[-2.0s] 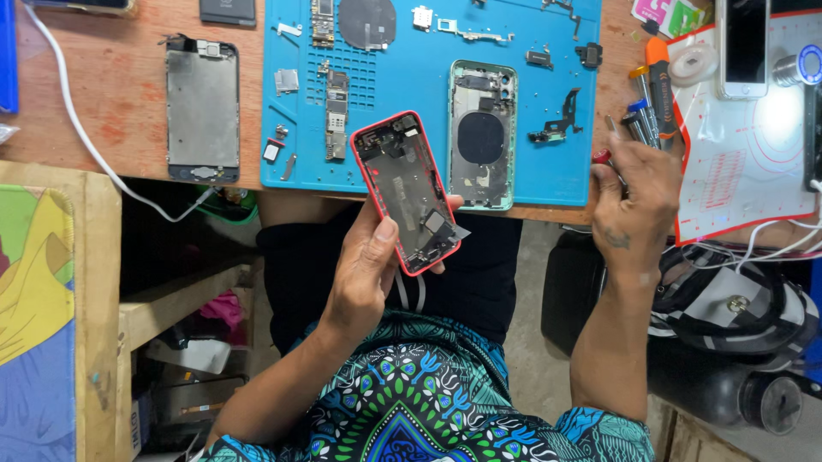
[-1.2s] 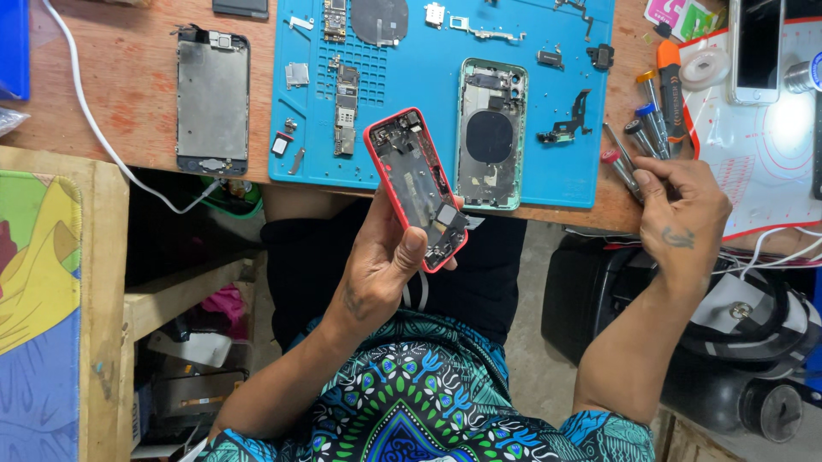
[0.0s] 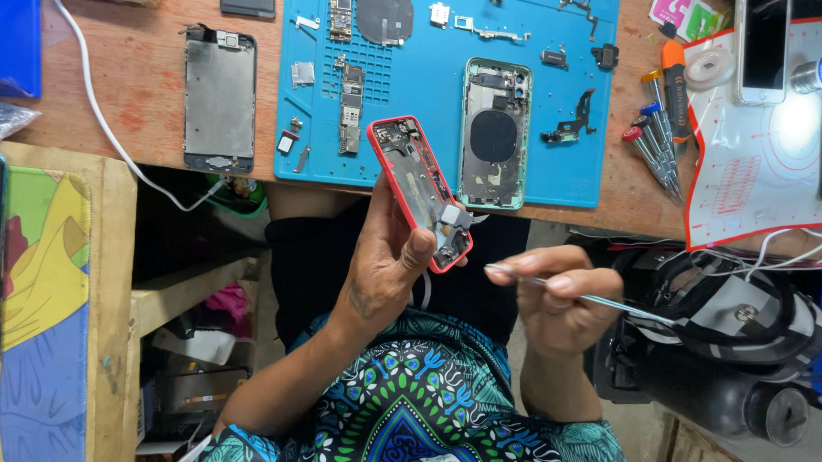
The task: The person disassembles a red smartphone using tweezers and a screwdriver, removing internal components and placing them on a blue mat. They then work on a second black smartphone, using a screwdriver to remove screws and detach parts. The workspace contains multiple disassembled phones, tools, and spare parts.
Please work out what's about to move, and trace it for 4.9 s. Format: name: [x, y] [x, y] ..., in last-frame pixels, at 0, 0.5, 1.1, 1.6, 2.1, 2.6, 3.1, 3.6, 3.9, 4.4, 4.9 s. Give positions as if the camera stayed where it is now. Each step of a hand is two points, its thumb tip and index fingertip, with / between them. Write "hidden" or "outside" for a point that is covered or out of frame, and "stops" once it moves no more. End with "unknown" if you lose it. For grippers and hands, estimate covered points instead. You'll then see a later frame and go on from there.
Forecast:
red phone housing: [419, 194] [416, 194] [415, 194] [418, 196] [420, 197] [425, 199] [430, 201] [430, 204] [443, 215] [443, 219] [374, 204]
metal tweezers: [584, 296] [549, 289] [543, 286] [525, 286] [519, 295] [522, 295] [542, 286] [550, 251] [503, 236] [566, 237] [656, 225]
small black speaker module: [451, 216] [449, 217] [446, 216] [446, 218] [444, 217] [446, 221] [455, 221] [452, 228] [462, 241] [510, 245] [598, 205]
black charging port flex cable: [455, 241] [453, 241] [451, 239] [452, 241] [452, 240] [455, 242] [459, 246] [456, 257] [451, 270] [459, 270] [414, 255]
left hand: [425, 242]/[419, 159] [425, 242]/[401, 157] [425, 246]/[401, 155] [424, 253]/[408, 159] [427, 250]/[412, 160] [432, 254]/[418, 160] [430, 240]/[436, 178] [444, 281]/[444, 193] [454, 288]/[452, 198] [449, 283]/[457, 205] [387, 265]/[395, 191]
right hand: [566, 300]/[559, 280] [507, 281]/[524, 265] [504, 278]/[521, 264] [499, 281]/[517, 268] [496, 288]/[509, 276] [493, 289]/[509, 276] [496, 281]/[515, 264] [524, 249]/[524, 228] [473, 253]/[483, 244] [526, 253]/[529, 245] [605, 211]/[612, 214]

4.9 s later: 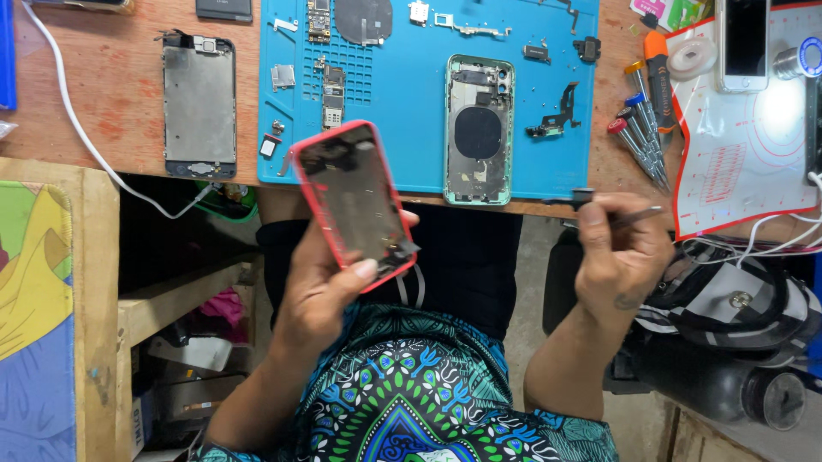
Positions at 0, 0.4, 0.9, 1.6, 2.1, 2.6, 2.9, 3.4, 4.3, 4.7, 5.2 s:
red phone housing: [353, 205] [238, 191] [249, 190] [271, 189] [327, 208] [346, 208] [349, 208] [348, 208] [357, 207] [349, 205] [261, 199]
metal tweezers: [629, 217] [454, 206] [383, 145] [416, 141] [398, 258] [390, 255] [390, 246] [392, 245] [400, 232] [429, 230] [441, 182]
small black speaker module: [581, 198] [433, 177] [392, 119] [393, 127] stops
black charging port flex cable: [396, 255] [319, 246] [328, 241] [343, 239] [374, 265] [373, 268] [376, 266] [375, 264] [387, 259] [401, 259] [411, 188]
left hand: [368, 266]/[374, 192] [276, 260]/[269, 175] [276, 252]/[285, 178] [289, 248]/[294, 174] [329, 258]/[347, 199] [295, 231]/[362, 225] [306, 230]/[371, 220] [308, 231]/[371, 215] [319, 230]/[374, 220] [308, 228]/[370, 217] [208, 230]/[299, 187]
right hand: [588, 203]/[595, 207] [435, 187]/[450, 180] [376, 127]/[374, 100] [394, 139]/[397, 121] [373, 259]/[364, 231] [374, 263]/[371, 251] [372, 257]/[378, 247] [370, 252]/[377, 246] [377, 252]/[396, 255] [404, 242]/[409, 242] [431, 182]/[425, 167]

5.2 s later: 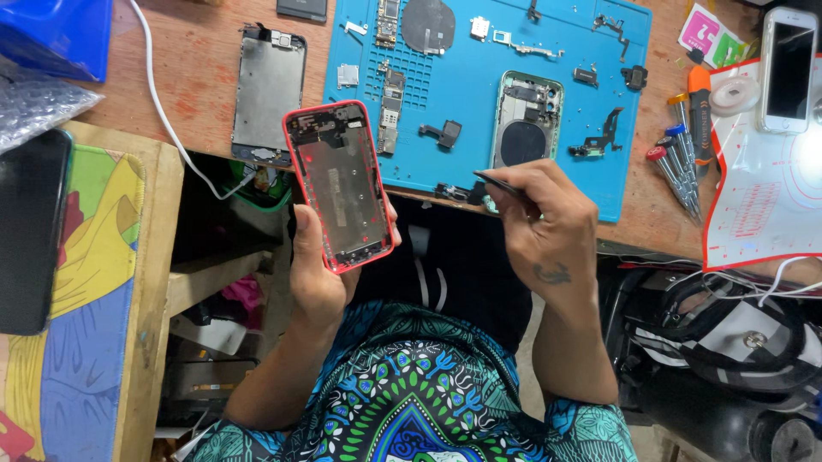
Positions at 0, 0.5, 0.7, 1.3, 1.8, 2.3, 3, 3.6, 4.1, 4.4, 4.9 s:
red phone housing: [338, 186] [338, 186] [337, 185] [341, 187] [349, 192] [368, 196] [379, 196] [393, 199] [399, 203] [415, 211] [429, 207]
metal tweezers: [503, 187] [470, 156] [468, 155] [475, 148] [651, 163] [682, 198] [698, 203] [665, 191] stops
black charging port flex cable: [460, 193] [441, 173] [440, 171] [448, 168] stops
left hand: [291, 209]/[370, 179] [294, 208]/[367, 178] [292, 209]/[364, 177] [297, 209]/[369, 179] [308, 211]/[372, 181] [330, 215]/[389, 187] [341, 215]/[399, 190] [356, 214]/[410, 195] [357, 216]/[415, 197] [379, 219]/[435, 202] [394, 209]/[444, 195]
right hand: [493, 187]/[490, 172] [469, 160]/[469, 148] [464, 158]/[468, 148] [465, 157]/[480, 121] [647, 185]/[653, 162] [675, 212]/[685, 212] [686, 223]/[697, 220] [663, 208]/[668, 202] [658, 208]/[667, 203] stops

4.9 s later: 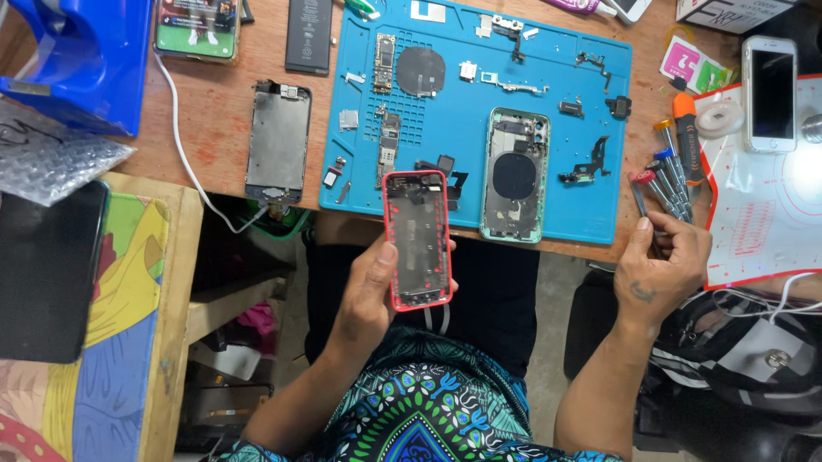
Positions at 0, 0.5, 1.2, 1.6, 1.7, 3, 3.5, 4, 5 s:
red phone housing: [417, 240] [354, 188] [384, 176] [337, 211] [344, 213] [354, 213] [391, 222] [435, 236] [444, 246]
metal tweezers: [643, 213] [644, 203] [650, 196] [642, 203] stops
red-capped screwdriver: [661, 199] [661, 199] [661, 199] [661, 199] [661, 199] [661, 199] [661, 199] [674, 201] [680, 222]
left hand: [384, 243]/[433, 227] [309, 190]/[365, 172] [391, 210]/[377, 140] [347, 243]/[327, 178] [352, 246]/[333, 179] [359, 243]/[345, 176] [396, 248]/[388, 189] [442, 264]/[436, 207] [443, 274]/[443, 214]
right hand: [644, 227]/[650, 224] [646, 214]/[652, 216] [654, 206]/[665, 204] [576, 222]/[591, 218] [469, 235]/[473, 219] [428, 197]/[433, 169] [577, 201]/[592, 187] [681, 208]/[695, 193] [667, 202]/[749, 179]

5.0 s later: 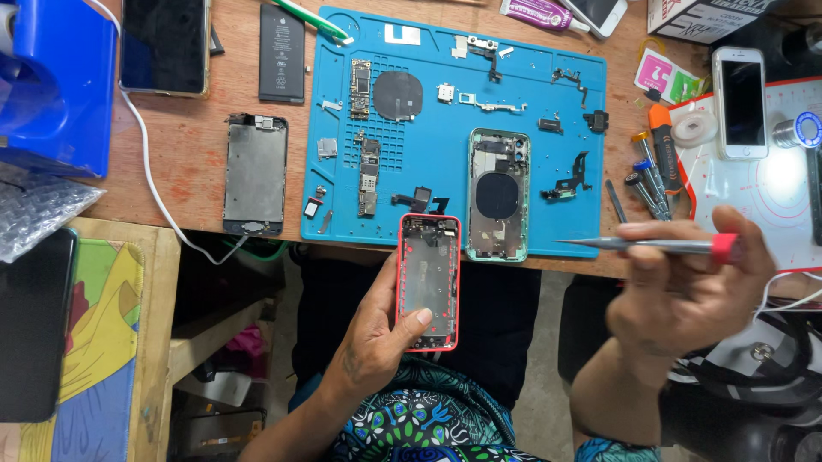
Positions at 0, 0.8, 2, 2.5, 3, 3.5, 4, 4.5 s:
red phone housing: [429, 282] [424, 271] [414, 262] [401, 254] [406, 243] [407, 233] [393, 228] [393, 227]
red-capped screwdriver: [661, 245] [520, 216] [494, 193] [486, 182] [492, 165] [495, 150] [482, 142] [479, 143]
left hand: [429, 314]/[427, 247] [425, 299]/[418, 234] [416, 290]/[410, 227] [405, 282]/[395, 215] [409, 270]/[401, 206] [411, 260]/[401, 195] [396, 258]/[391, 193] [397, 254]/[392, 191]
right hand: [648, 234]/[726, 211] [504, 221]/[570, 173] [461, 204]/[520, 144] [472, 192]/[513, 143] [465, 182]/[523, 117] [462, 162]/[529, 87] [450, 153]/[519, 65] [452, 153]/[510, 69]

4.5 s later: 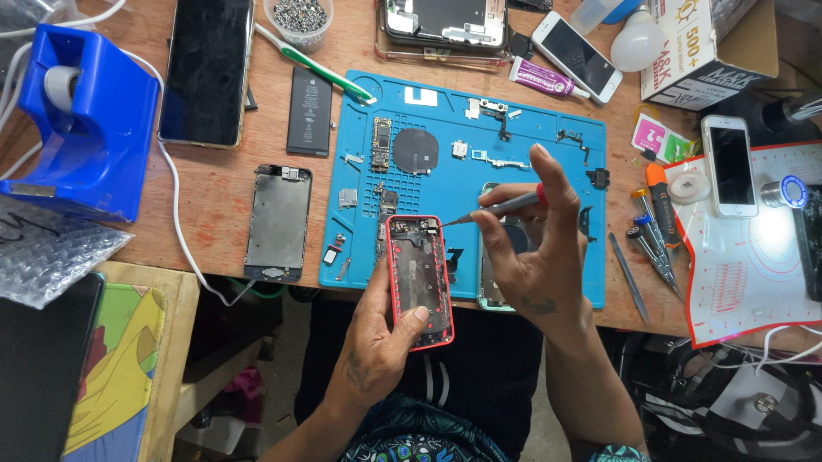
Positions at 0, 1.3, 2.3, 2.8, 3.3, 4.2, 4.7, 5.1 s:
red phone housing: [420, 282] [398, 289] [402, 289] [398, 292] [409, 288] stops
red-capped screwdriver: [503, 208] [499, 207] [490, 225] [481, 227] [477, 202] [485, 224] stops
left hand: [425, 310]/[418, 247] [403, 315]/[395, 255] [405, 322]/[399, 255] [402, 326]/[397, 258] [412, 319]/[403, 250] stops
right hand: [479, 216]/[538, 151] [478, 212]/[507, 179] [470, 230]/[506, 186] [465, 230]/[491, 188] [464, 206]/[506, 156] [467, 228]/[518, 175] [457, 223]/[507, 179] [450, 227]/[496, 174]

